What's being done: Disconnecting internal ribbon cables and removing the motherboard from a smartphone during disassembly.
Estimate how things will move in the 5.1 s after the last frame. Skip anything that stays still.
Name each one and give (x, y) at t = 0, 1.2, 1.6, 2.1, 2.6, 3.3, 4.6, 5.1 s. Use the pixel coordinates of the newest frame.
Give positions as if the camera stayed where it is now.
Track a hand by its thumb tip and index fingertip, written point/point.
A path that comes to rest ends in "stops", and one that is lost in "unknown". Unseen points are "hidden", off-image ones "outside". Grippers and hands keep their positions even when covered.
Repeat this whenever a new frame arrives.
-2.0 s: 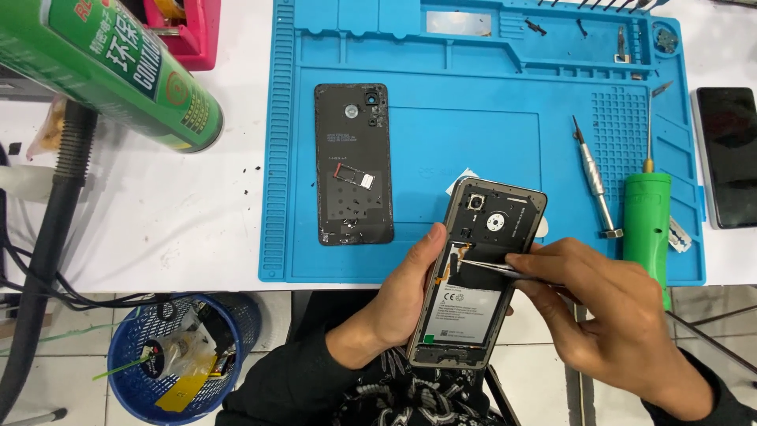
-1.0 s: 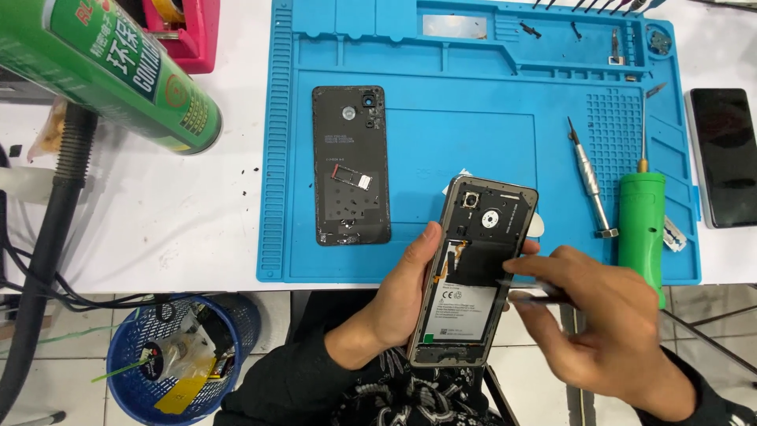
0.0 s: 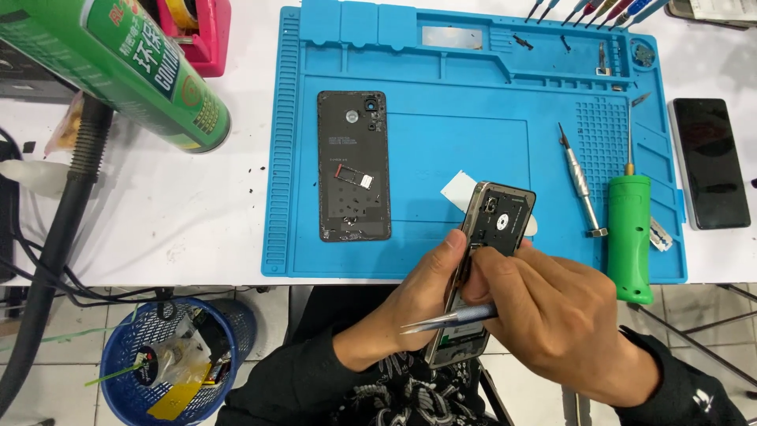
opened Infinix smartphone: (483, 263) (485, 263) (483, 268) (483, 270) (479, 269) (483, 268) (467, 268) (477, 249)
metal tweezers: (459, 317) (486, 326) (503, 332) (523, 349) (591, 304) (719, 249) (567, 180) (644, 221)
left hand: (462, 234)/(466, 292) (463, 225)/(523, 244) (463, 226)/(506, 247) (472, 243)/(509, 219) (468, 236)/(505, 210) (469, 218)/(523, 222) (426, 216)/(513, 212) (422, 208)/(512, 213)
right hand: (482, 263)/(484, 273) (487, 267)/(483, 257) (477, 275)/(481, 259) (483, 283)/(482, 277) (524, 273)/(520, 265) (572, 232)/(576, 240) (536, 198)/(556, 180) (528, 285)/(467, 293)

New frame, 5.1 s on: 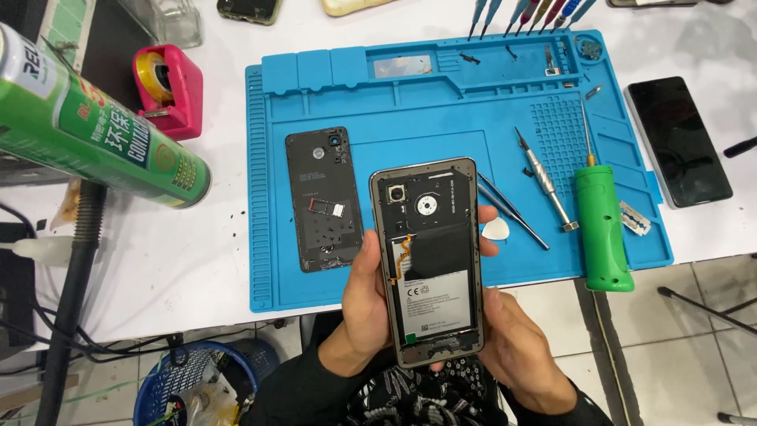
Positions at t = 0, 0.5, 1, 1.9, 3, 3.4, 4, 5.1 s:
opened Infinix smartphone: (428, 263) (470, 226) (467, 233) (471, 241) (453, 211) (444, 213) (439, 216) (445, 215)
left hand: (370, 233)/(460, 224) (484, 334)/(479, 288) (476, 317)/(475, 305) (464, 329)/(474, 321) (404, 237)/(408, 184) (390, 228)/(396, 197) (384, 228)/(392, 216) (388, 220)/(399, 215)
right hand: (492, 290)/(439, 305) (522, 242)/(450, 228) (528, 249)/(437, 219) (522, 270)/(451, 223) (440, 272)/(503, 194) (432, 272)/(490, 198) stops

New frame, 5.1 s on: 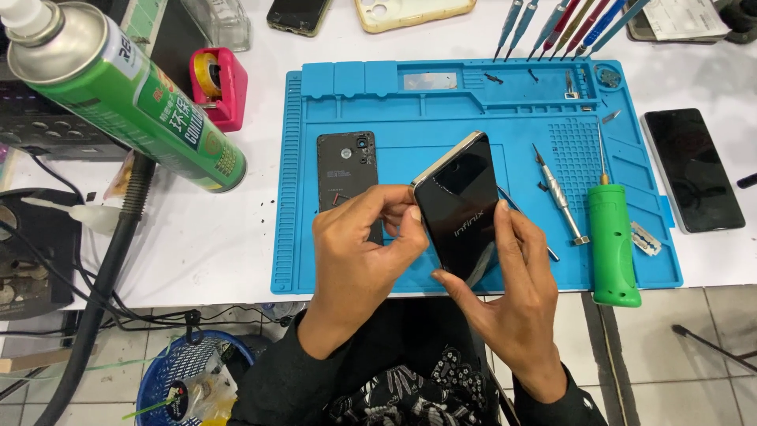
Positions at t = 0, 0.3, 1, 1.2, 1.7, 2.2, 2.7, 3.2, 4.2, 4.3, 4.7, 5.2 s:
opened Infinix smartphone: (461, 213) (469, 216) (440, 304) (445, 314) (442, 313) (436, 315) (418, 338) (406, 330) (426, 320) (427, 322) (430, 327) (424, 328)
triangular metal pry pick: hidden hidden hidden (518, 234) (518, 234) (518, 234) (518, 234) (515, 236) (508, 294) (505, 298) (498, 312) (485, 327)
left hand: (411, 211)/(421, 207) (413, 214)/(419, 196) (440, 262)/(444, 225) (449, 282)/(449, 245) (451, 296)/(442, 258) (452, 317)/(433, 292) (434, 336)/(408, 308) (414, 295)/(413, 274) (439, 332)/(417, 291) (439, 334)/(418, 297) (443, 343)/(419, 307) (442, 343)/(421, 309)
right hand: (439, 270)/(503, 205) (441, 262)/(516, 209) (508, 265)/(513, 218) (510, 271)/(504, 232) (509, 282)/(490, 248) (504, 299)/(486, 280) (522, 304)/(498, 291) (515, 244)/(525, 241) (503, 300)/(493, 289) (502, 304)/(493, 288) (502, 312)/(491, 304) (486, 315)/(481, 302)

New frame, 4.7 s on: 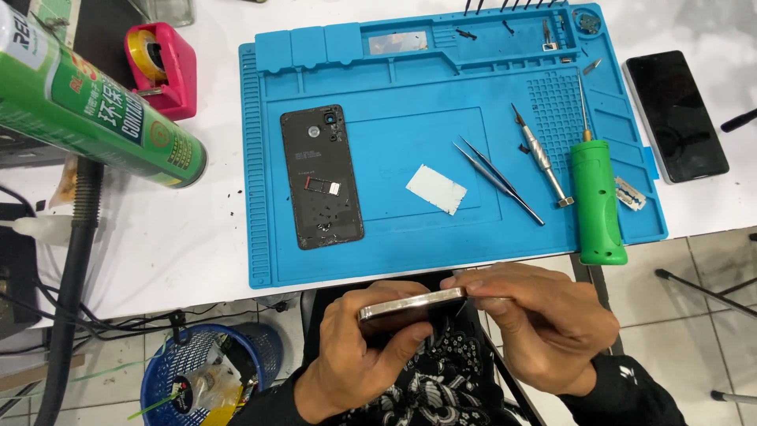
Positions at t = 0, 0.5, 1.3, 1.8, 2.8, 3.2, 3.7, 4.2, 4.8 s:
triangular metal pry pick: (477, 296) (464, 312) (454, 293) (442, 303) (429, 288) (435, 280) (417, 294) (413, 314) (419, 304)
left hand: (425, 329)/(398, 294) (423, 330)/(399, 297) (432, 332)/(422, 288) (430, 322)/(422, 273) (427, 332)/(417, 291) (428, 338)/(423, 297) (421, 329)/(413, 293) (422, 339)/(424, 272) (428, 350)/(414, 315)
right hand: (482, 293)/(471, 285) (467, 296)/(459, 285) (452, 297)/(439, 289) (446, 293)/(434, 288) (436, 289)/(424, 281) (435, 284)/(426, 283) (430, 282)/(419, 285) (435, 308)/(416, 301) (422, 303)/(418, 301)

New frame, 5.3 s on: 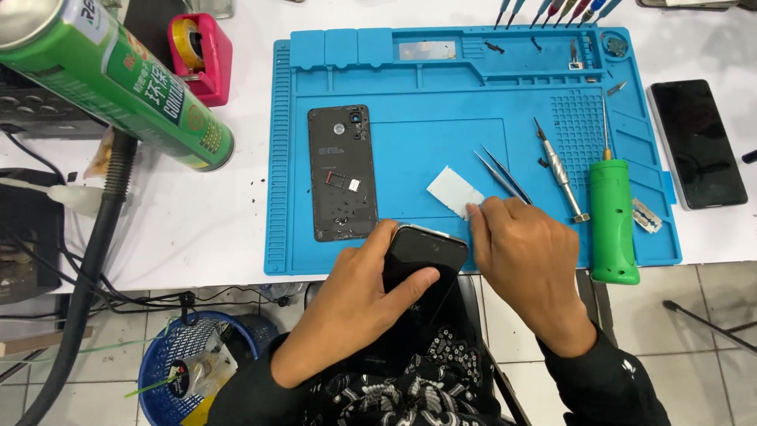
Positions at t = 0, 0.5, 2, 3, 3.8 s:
opened Infinix smartphone: (414, 290) (457, 229) (487, 244) (481, 245) (517, 237)
phone midframe: hidden hidden (434, 184) (433, 184) (390, 218)
triangular metal pry pick: (468, 254) (492, 217) hidden hidden hidden
left hand: (437, 271)/(413, 255) (474, 201)/(445, 181) (454, 199)/(443, 209) (453, 204)/(442, 223) (379, 140)/(413, 127)
right hand: (472, 206)/(494, 232) (399, 315)/(480, 207) (473, 309)/(468, 246) (457, 315)/(460, 240) (524, 292)/(477, 199)

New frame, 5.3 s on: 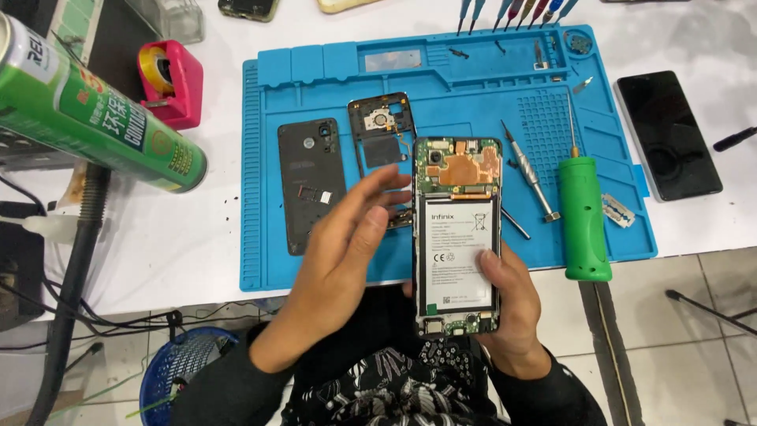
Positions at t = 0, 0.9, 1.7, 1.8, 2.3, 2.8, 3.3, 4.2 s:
opened Infinix smartphone: (458, 237) (405, 242) (412, 245) (413, 244) (415, 246) (408, 244) stops
left hand: (382, 211)/(399, 167) (360, 242)/(445, 237) (373, 247)/(446, 263) (375, 247)/(446, 269) (379, 246)/(446, 275) (365, 236)/(448, 233) (372, 239)/(451, 244) (382, 243)/(433, 254)
right hand: (484, 250)/(448, 222) (442, 222)/(449, 216) (452, 228)/(454, 214) (452, 228)/(455, 216) (455, 224)/(458, 213) (478, 231)/(471, 218) (459, 258)/(458, 214) (406, 307)/(429, 231)

